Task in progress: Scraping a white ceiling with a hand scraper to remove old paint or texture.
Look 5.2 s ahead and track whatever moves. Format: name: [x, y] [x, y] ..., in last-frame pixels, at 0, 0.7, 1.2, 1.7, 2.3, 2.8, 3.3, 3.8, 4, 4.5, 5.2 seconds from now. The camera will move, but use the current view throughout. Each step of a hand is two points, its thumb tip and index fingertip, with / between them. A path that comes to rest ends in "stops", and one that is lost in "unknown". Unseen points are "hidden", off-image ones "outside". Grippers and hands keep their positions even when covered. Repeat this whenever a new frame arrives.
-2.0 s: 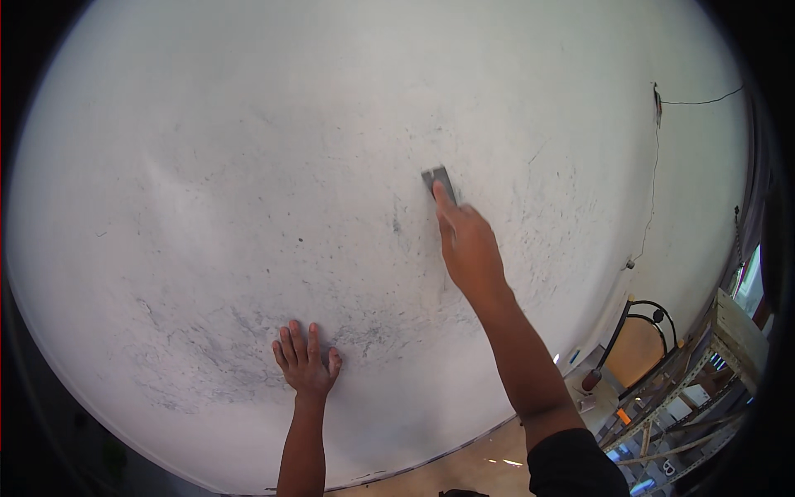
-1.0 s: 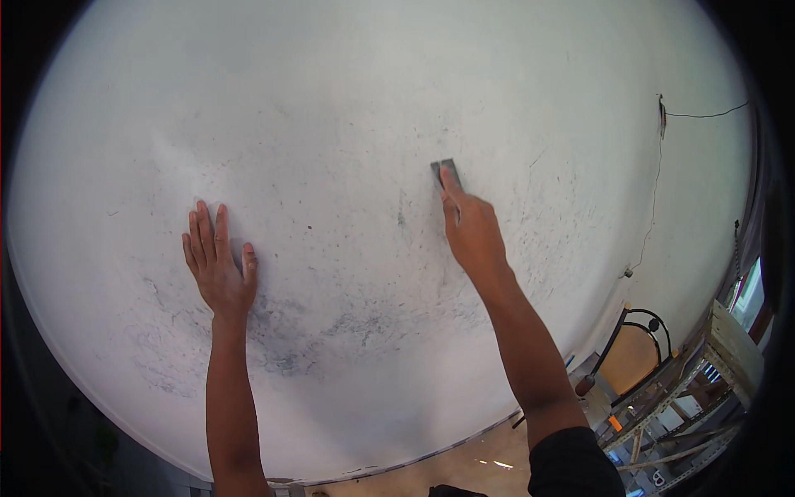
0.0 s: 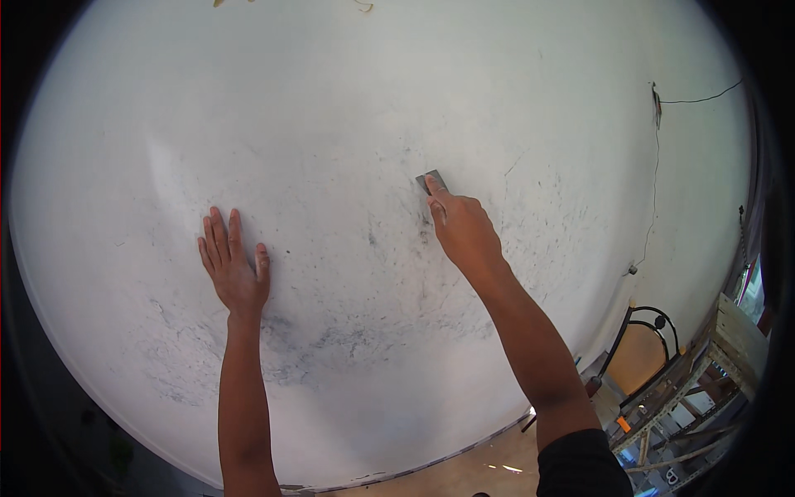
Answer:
metal hand scraper with dark handle: [436, 196] [448, 174] [450, 175] [449, 171] [445, 160] [452, 193] [442, 193] [441, 183] [437, 202] [436, 198] [437, 211]
right hand: [434, 201]/[431, 179] [443, 182]/[443, 161] [444, 183]/[444, 162] [446, 179]/[444, 160] [443, 171]/[440, 151] [447, 202]/[445, 181] [439, 202]/[438, 176] [435, 199]/[435, 174] [435, 210]/[436, 183] [431, 217]/[431, 189] [434, 223]/[434, 196]

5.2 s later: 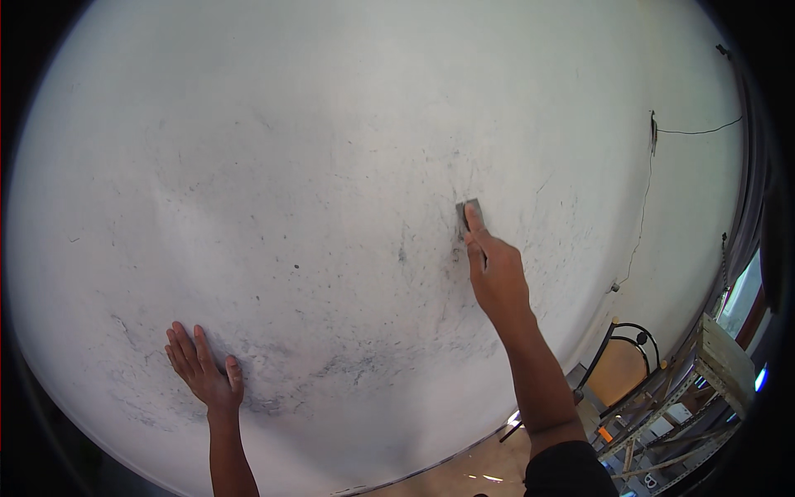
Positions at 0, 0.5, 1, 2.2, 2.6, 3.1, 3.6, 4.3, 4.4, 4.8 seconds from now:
metal hand scraper with dark handle: [473, 226] [471, 225] [470, 237] [463, 224] [464, 195] [465, 198] [450, 225] [444, 227] [441, 273] [424, 297]
right hand: [469, 239]/[470, 209] [466, 238]/[468, 207] [467, 251]/[467, 220] [457, 232]/[459, 205] [460, 208]/[462, 179] [460, 209]/[462, 183] [442, 232]/[442, 203] [438, 240]/[442, 209] [433, 286]/[436, 253] [417, 308]/[420, 275]

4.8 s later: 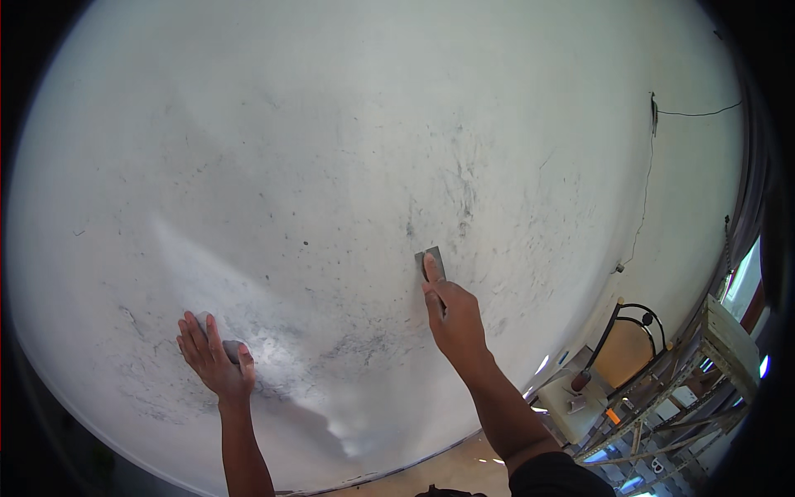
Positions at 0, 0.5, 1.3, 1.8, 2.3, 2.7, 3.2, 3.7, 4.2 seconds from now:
metal hand scraper with dark handle: [434, 273] [435, 277] [415, 347] [398, 341] [400, 319] [415, 327] [425, 344] [418, 326] [401, 331]
left hand: [237, 344]/[207, 316] [238, 345]/[206, 317] [258, 390]/[225, 367] [243, 398]/[214, 377] [246, 400]/[218, 381] [245, 403]/[212, 383] [257, 402]/[226, 380] [267, 397]/[238, 377] [269, 398]/[241, 379]
right hand: [426, 284]/[429, 251] [430, 295]/[431, 263] [413, 353]/[413, 326] [389, 348]/[392, 323] [393, 330]/[397, 305] [412, 336]/[413, 311] [419, 351]/[423, 327] [410, 336]/[413, 310] [392, 345]/[394, 319]

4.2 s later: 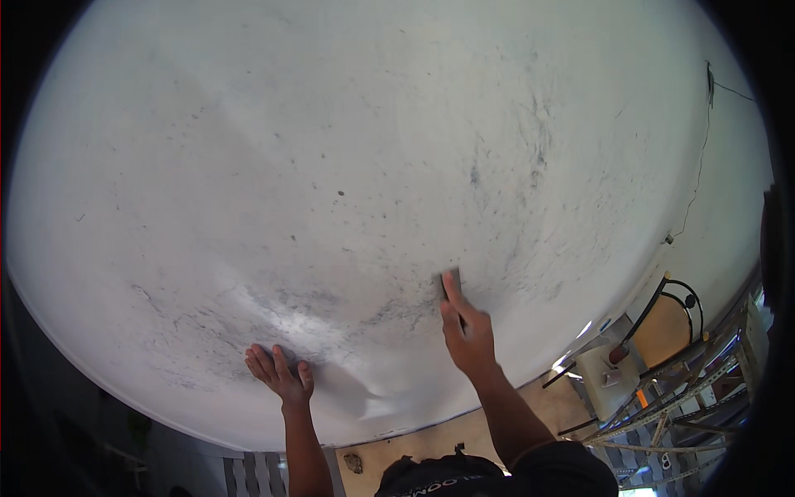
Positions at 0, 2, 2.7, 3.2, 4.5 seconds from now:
metal hand scraper with dark handle: [452, 293] [361, 269] [388, 277] [381, 263] [391, 219]
left hand: [303, 364]/[272, 345] [229, 372]/[205, 354] unknown
right hand: [441, 309]/[444, 279] [346, 283]/[367, 247] [376, 290]/[394, 257] [370, 283]/[384, 247] [387, 248]/[382, 194]

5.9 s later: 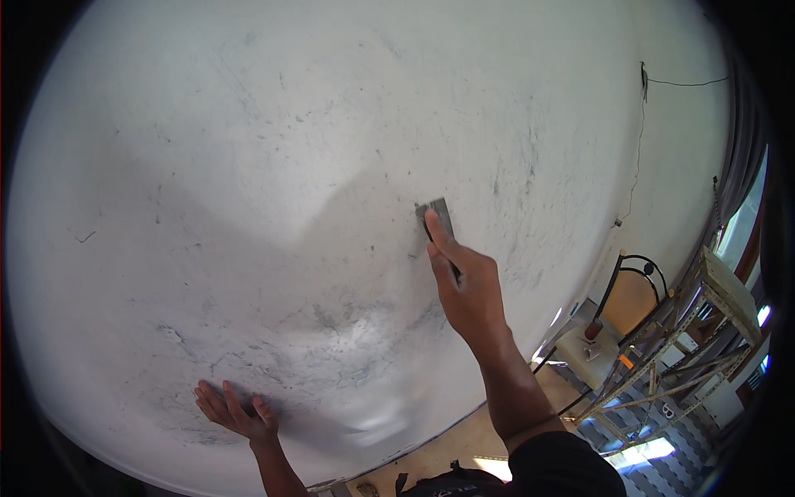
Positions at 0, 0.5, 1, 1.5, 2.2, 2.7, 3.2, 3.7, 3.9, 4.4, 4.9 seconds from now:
metal hand scraper with dark handle: [440, 232] [419, 235] [406, 279] [403, 264] [376, 278] [350, 329] [339, 345] [349, 287] [337, 361] [337, 348] [340, 337]
right hand: [433, 257]/[430, 220] [415, 257]/[409, 217] [399, 297]/[395, 260] [396, 284]/[397, 248] [368, 298]/[369, 261] [341, 342]/[341, 310] [329, 357]/[333, 326] [337, 312]/[340, 283] [327, 366]/[329, 334] [327, 360]/[331, 329] [337, 353]/[331, 320]

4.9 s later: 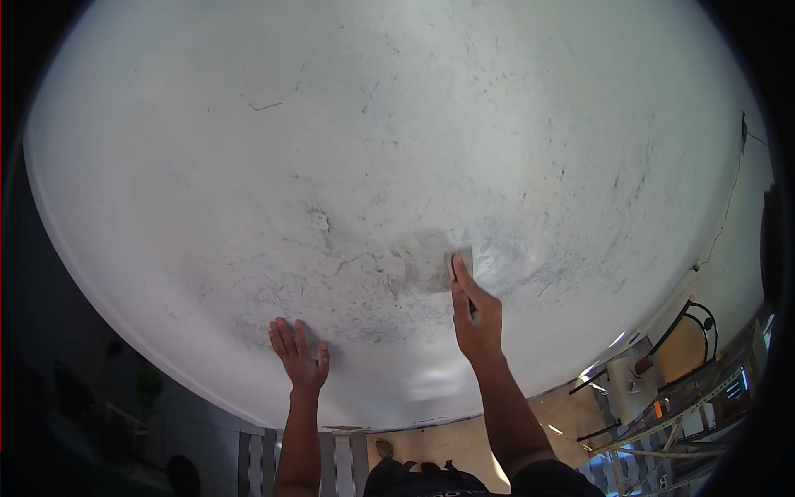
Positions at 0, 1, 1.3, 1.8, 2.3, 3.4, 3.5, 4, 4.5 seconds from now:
metal hand scraper with dark handle: [462, 275] [363, 310] [341, 285] [315, 295] [298, 265] [403, 329] [419, 305] [444, 301] [492, 326]
left hand: [324, 343]/[296, 321] [240, 337]/[218, 317] [241, 340]/[220, 319] [241, 337]/[223, 316] [236, 337]/[218, 317] [232, 341]/[213, 322] [230, 341]/[210, 322] unknown
right hand: [455, 287]/[458, 257] [353, 322]/[359, 294] [330, 296]/[340, 264] [307, 302]/[314, 270] [289, 289]/[294, 251] [396, 348]/[408, 324] [406, 329]/[421, 304] [430, 330]/[443, 304] [478, 343]/[495, 323]

